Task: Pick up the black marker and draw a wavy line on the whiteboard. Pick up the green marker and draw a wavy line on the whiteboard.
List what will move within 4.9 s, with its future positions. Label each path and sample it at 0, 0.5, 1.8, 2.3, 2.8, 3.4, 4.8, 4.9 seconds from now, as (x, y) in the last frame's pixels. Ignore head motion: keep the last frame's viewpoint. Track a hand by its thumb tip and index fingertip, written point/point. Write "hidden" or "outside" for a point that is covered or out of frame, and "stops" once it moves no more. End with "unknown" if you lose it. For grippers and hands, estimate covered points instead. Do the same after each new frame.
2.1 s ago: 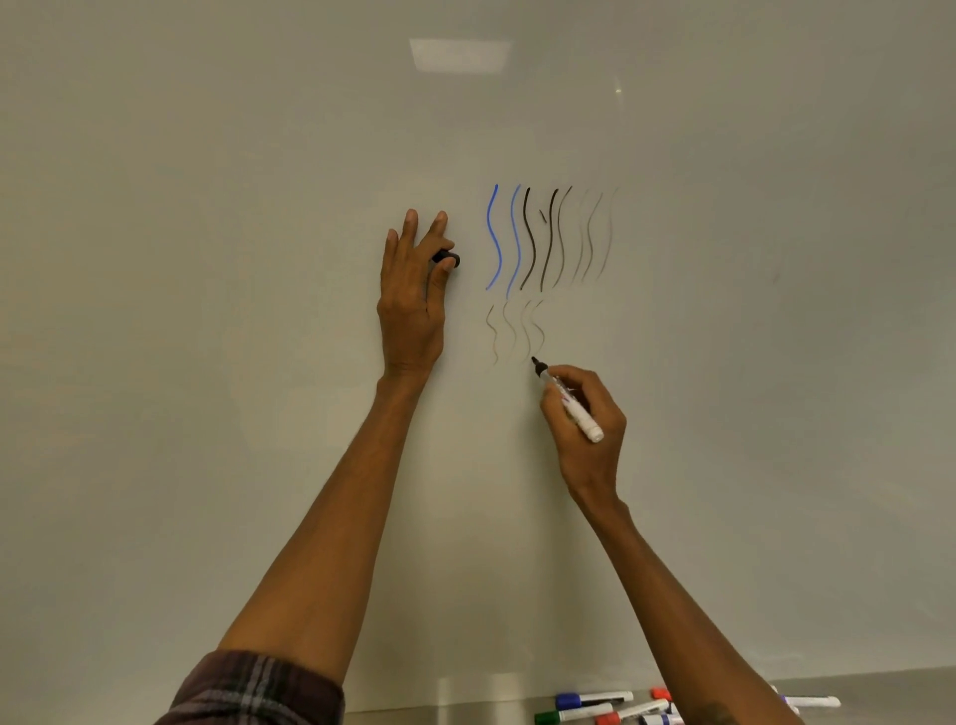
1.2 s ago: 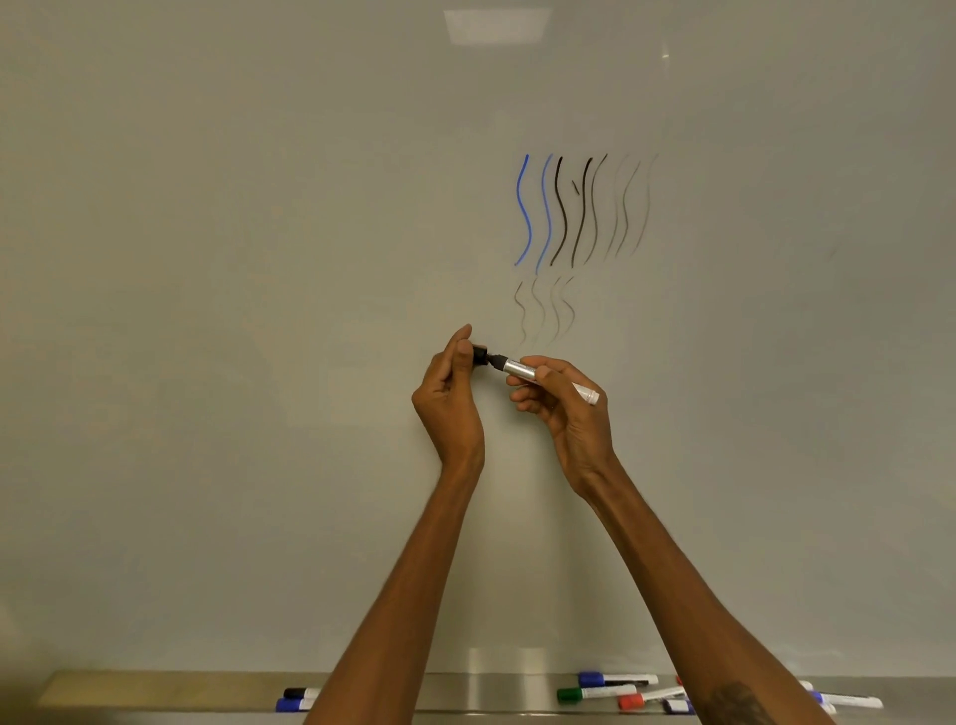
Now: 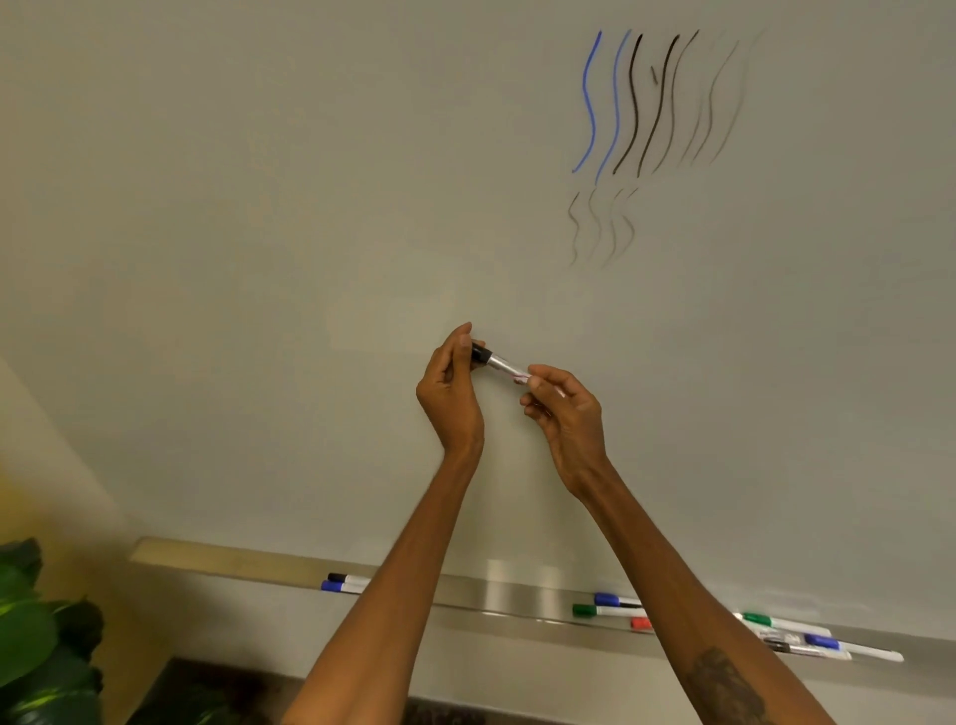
black marker: (517, 374) (448, 502) (368, 572) stops
green marker: (609, 611) (609, 611) (609, 611) (609, 611) (609, 611) (609, 619) (608, 522) (609, 507)
left hand: (463, 342)/(469, 330) (403, 482)/(403, 481) (322, 583)/(328, 562) (335, 563)/(343, 560) (472, 582)/(480, 588) (578, 630)/(564, 604) (594, 497)/(598, 487) (595, 480)/(608, 475)
right hand: (532, 382)/(526, 372) (463, 525)/(464, 512) (384, 596)/(392, 577) (414, 580)/(414, 567) (569, 603)/(567, 593) (639, 618)/(648, 603) (603, 515)/(602, 512) (605, 498)/(605, 493)

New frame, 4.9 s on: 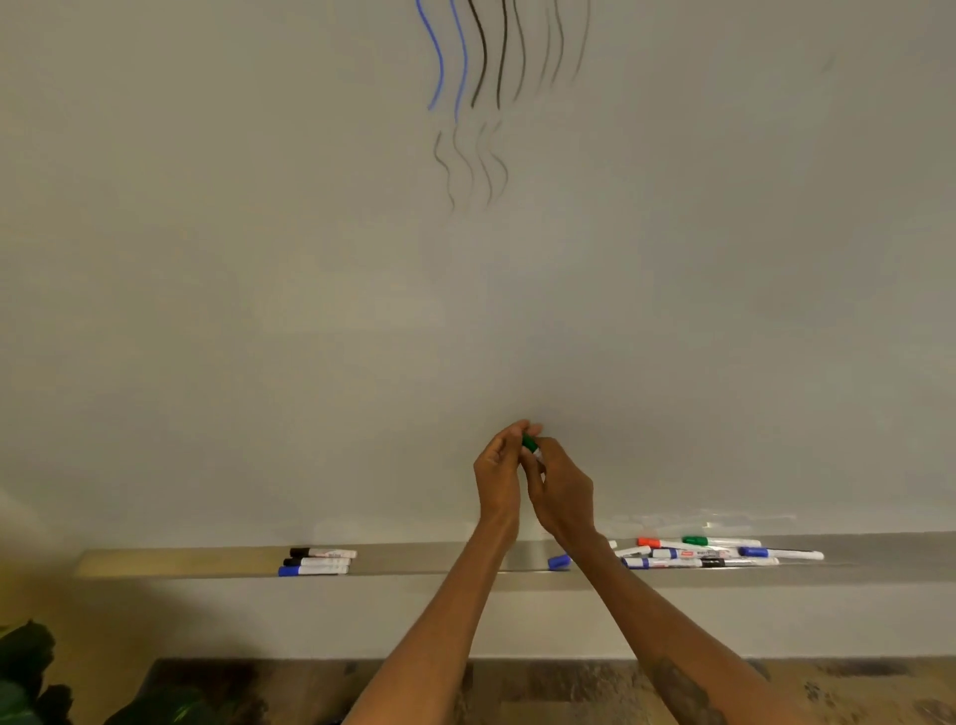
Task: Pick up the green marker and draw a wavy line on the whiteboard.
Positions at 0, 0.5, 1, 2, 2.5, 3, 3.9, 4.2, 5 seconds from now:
green marker: (539, 456) (564, 349) (571, 216) (549, 223) (563, 225) (531, 257) (460, 313) (461, 309) (421, 375)
left hand: (515, 432)/(529, 426) (498, 317)/(512, 312) (399, 146)/(379, 97) (395, 97)/(388, 62) (392, 97)/(387, 64) (351, 160)/(355, 145) (363, 284)/(371, 275) (364, 284)/(370, 271) (335, 365)/(349, 354)
right hand: (527, 448)/(529, 444) (554, 343)/(553, 320) (569, 188)/(547, 168) (523, 212)/(531, 186) (539, 208)/(545, 181) (506, 251)/(491, 231) (437, 308)/(424, 295) (438, 304)/(426, 293) (403, 383)/(386, 375)

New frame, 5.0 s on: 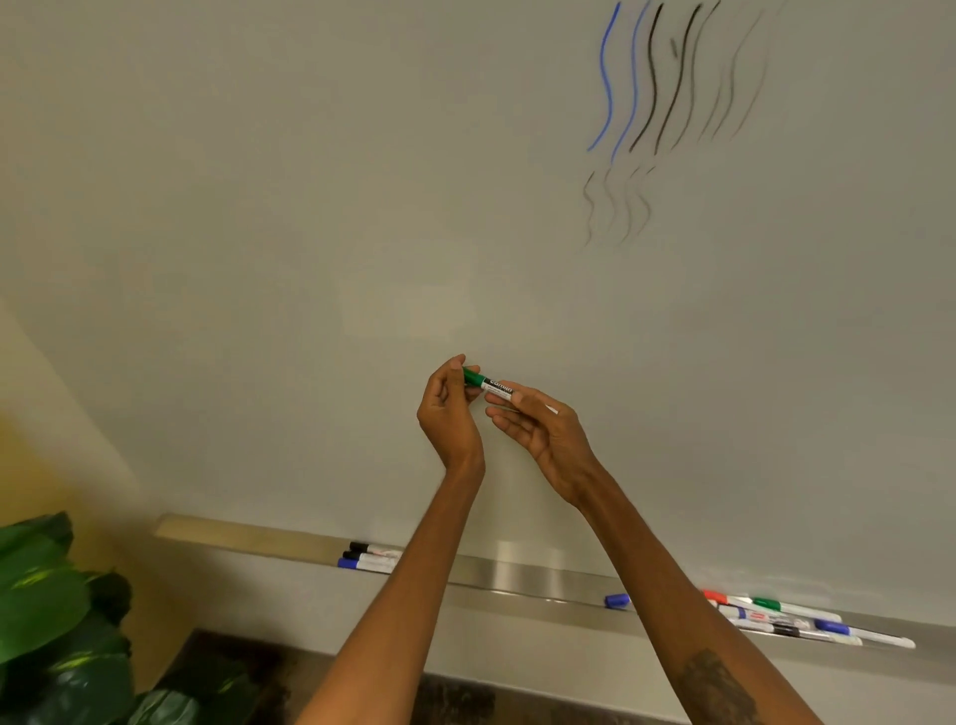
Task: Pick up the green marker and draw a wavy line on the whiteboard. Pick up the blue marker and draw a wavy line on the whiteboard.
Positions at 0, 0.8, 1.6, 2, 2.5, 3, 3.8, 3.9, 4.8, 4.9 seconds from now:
green marker: (509, 393) (402, 598) hidden hidden hidden hidden hidden hidden hidden hidden
blue marker: (620, 601) (620, 601) (620, 601) (620, 601) (637, 597) (641, 596) (637, 570) (640, 565) (619, 476) (622, 478)
left hand: (450, 375)/(462, 366) (360, 601)/(372, 597) (306, 683)/(312, 685) (426, 617)/(428, 620) (579, 602)/(586, 601) (621, 602)/(625, 600) (623, 555)/(619, 546) (630, 547)/(628, 536) (590, 435)/(603, 431) (580, 407)/(594, 403)
right hand: (513, 399)/(495, 390) (408, 606)/(403, 599) (352, 693)/(355, 683) (455, 620)/(452, 618) (653, 601)/(663, 585) (668, 598)/(681, 583) (650, 561)/(644, 574) (640, 557)/(635, 563) (605, 462)/(612, 479) (603, 454)/(618, 484)

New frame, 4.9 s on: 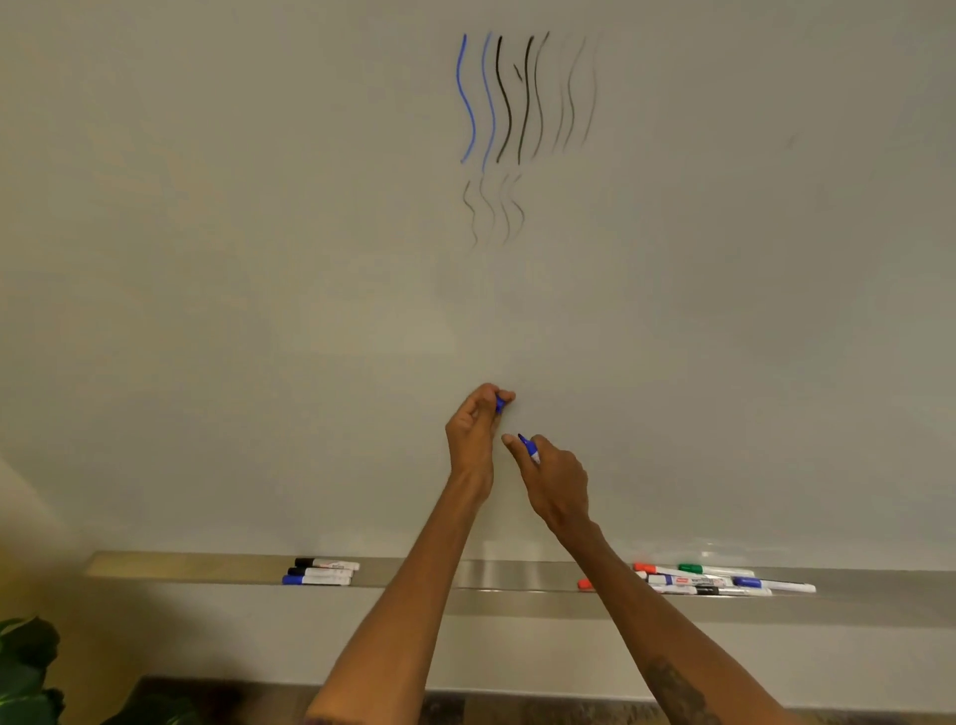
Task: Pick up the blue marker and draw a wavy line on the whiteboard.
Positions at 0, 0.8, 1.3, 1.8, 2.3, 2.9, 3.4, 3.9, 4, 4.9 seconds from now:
blue marker: (538, 460) (576, 252) (579, 238) (548, 237) (542, 285) (557, 278) (504, 293) (474, 343) (471, 348) (408, 378)
left hand: (487, 396)/(501, 391) (433, 180)/(418, 146) (444, 171)/(430, 142) (446, 173)/(431, 140) (446, 176)/(435, 146) (442, 176)/(432, 147) (401, 226)/(393, 209) (397, 311)/(400, 297) (401, 318)/(405, 304) (343, 363)/(351, 348)
right hand: (511, 437)/(530, 464) (571, 239)/(555, 215) (569, 219)/(547, 211) (535, 228)/(546, 200) (539, 265)/(541, 246) (551, 264)/(549, 244) (502, 288)/(485, 273) (469, 336)/(451, 327) (468, 340)/(452, 330) (400, 379)/(388, 373)

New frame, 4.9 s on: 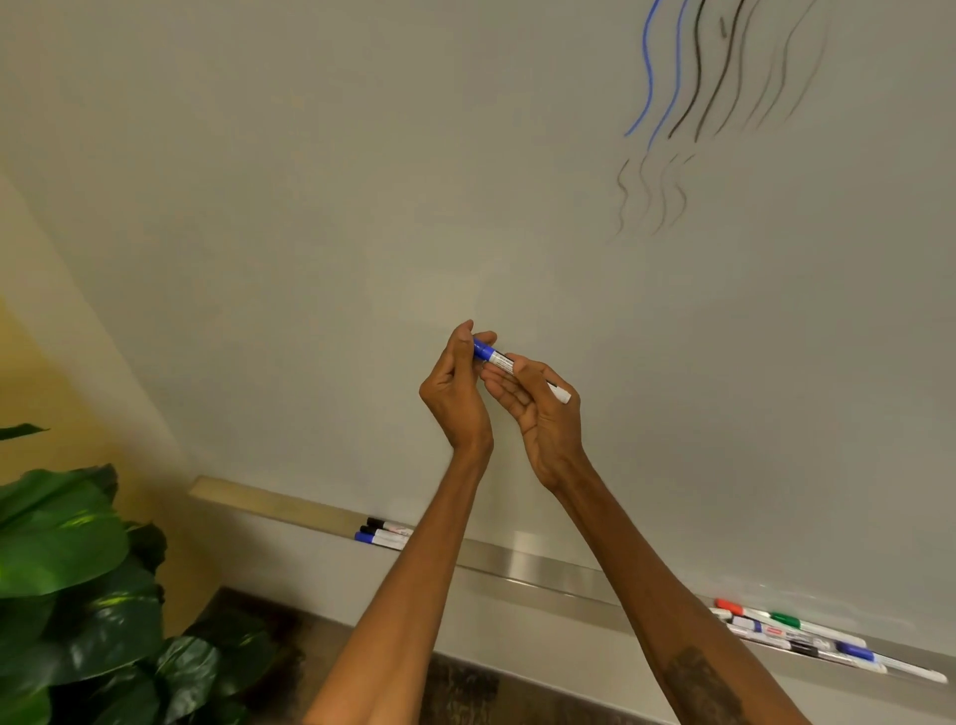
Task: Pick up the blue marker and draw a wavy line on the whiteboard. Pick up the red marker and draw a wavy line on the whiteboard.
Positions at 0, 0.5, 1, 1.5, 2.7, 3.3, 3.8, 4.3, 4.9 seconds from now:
blue marker: (521, 371) (398, 480) (372, 664) (335, 720) hidden hidden hidden hidden hidden
red marker: (721, 614) (721, 614) (721, 614) (721, 614) (695, 604) (693, 596) (674, 560) (640, 523) (681, 445)
left hand: (458, 345)/(466, 330) (354, 471)/(371, 459) (315, 651)/(325, 647) (303, 671)/(311, 670) (658, 614)/(645, 599) (668, 611)/(664, 597) (645, 537)/(644, 538) (627, 501)/(637, 507) (604, 383)/(610, 381)
right hand: (514, 370)/(499, 361) (405, 483)/(391, 475) (379, 662)/(372, 661) (336, 709)/(348, 678) (729, 629)/(726, 604) (727, 607)/(729, 598) (672, 560)/(669, 556) (631, 519)/(637, 508) (680, 450)/(668, 432)

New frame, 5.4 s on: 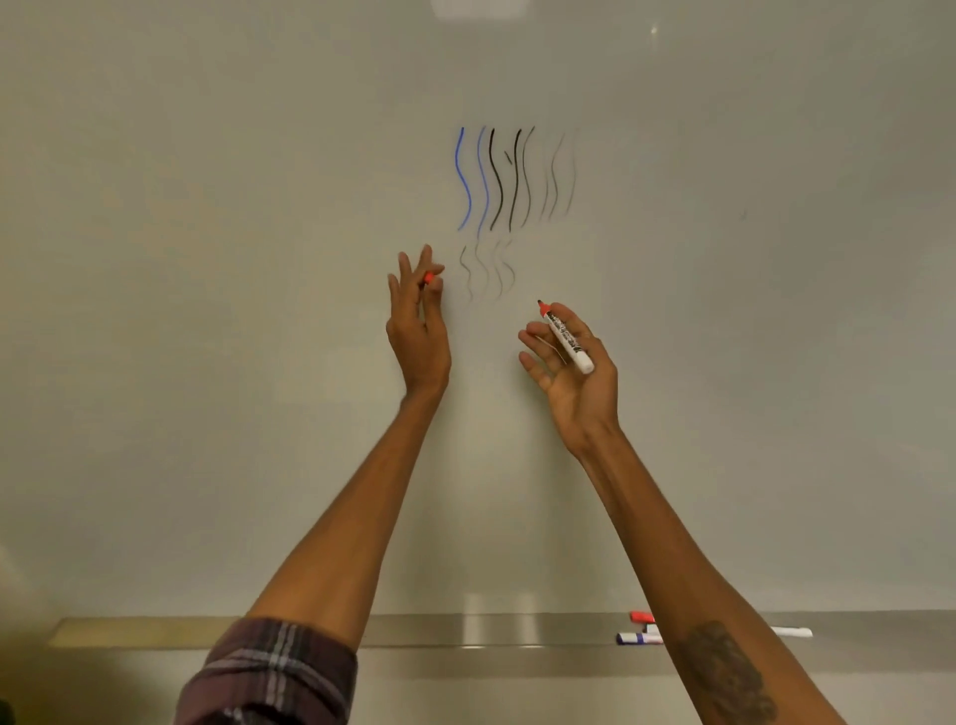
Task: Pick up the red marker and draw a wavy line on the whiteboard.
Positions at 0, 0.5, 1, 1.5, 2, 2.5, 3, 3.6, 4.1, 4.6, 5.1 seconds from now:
red marker: (566, 336) (549, 295) (535, 307) (546, 308) (540, 367) (507, 411) (482, 438) (395, 527) (310, 716) outside hidden
left hand: (432, 277)/(428, 256) (423, 244)/(416, 219) (426, 246)/(419, 220) (423, 246)/(414, 220) (429, 300)/(427, 289) (440, 387)/(449, 376) (430, 416)/(440, 407) (350, 518)/(360, 507) (245, 686)/(263, 671) outside outside
right hand: (567, 329)/(549, 309) (543, 286)/(531, 271) (533, 306)/(532, 282) (547, 301)/(543, 274) (536, 365)/(522, 352) (503, 407)/(489, 399) (473, 435)/(464, 427) (407, 531)/(393, 525) (326, 717)/(322, 709) outside outside

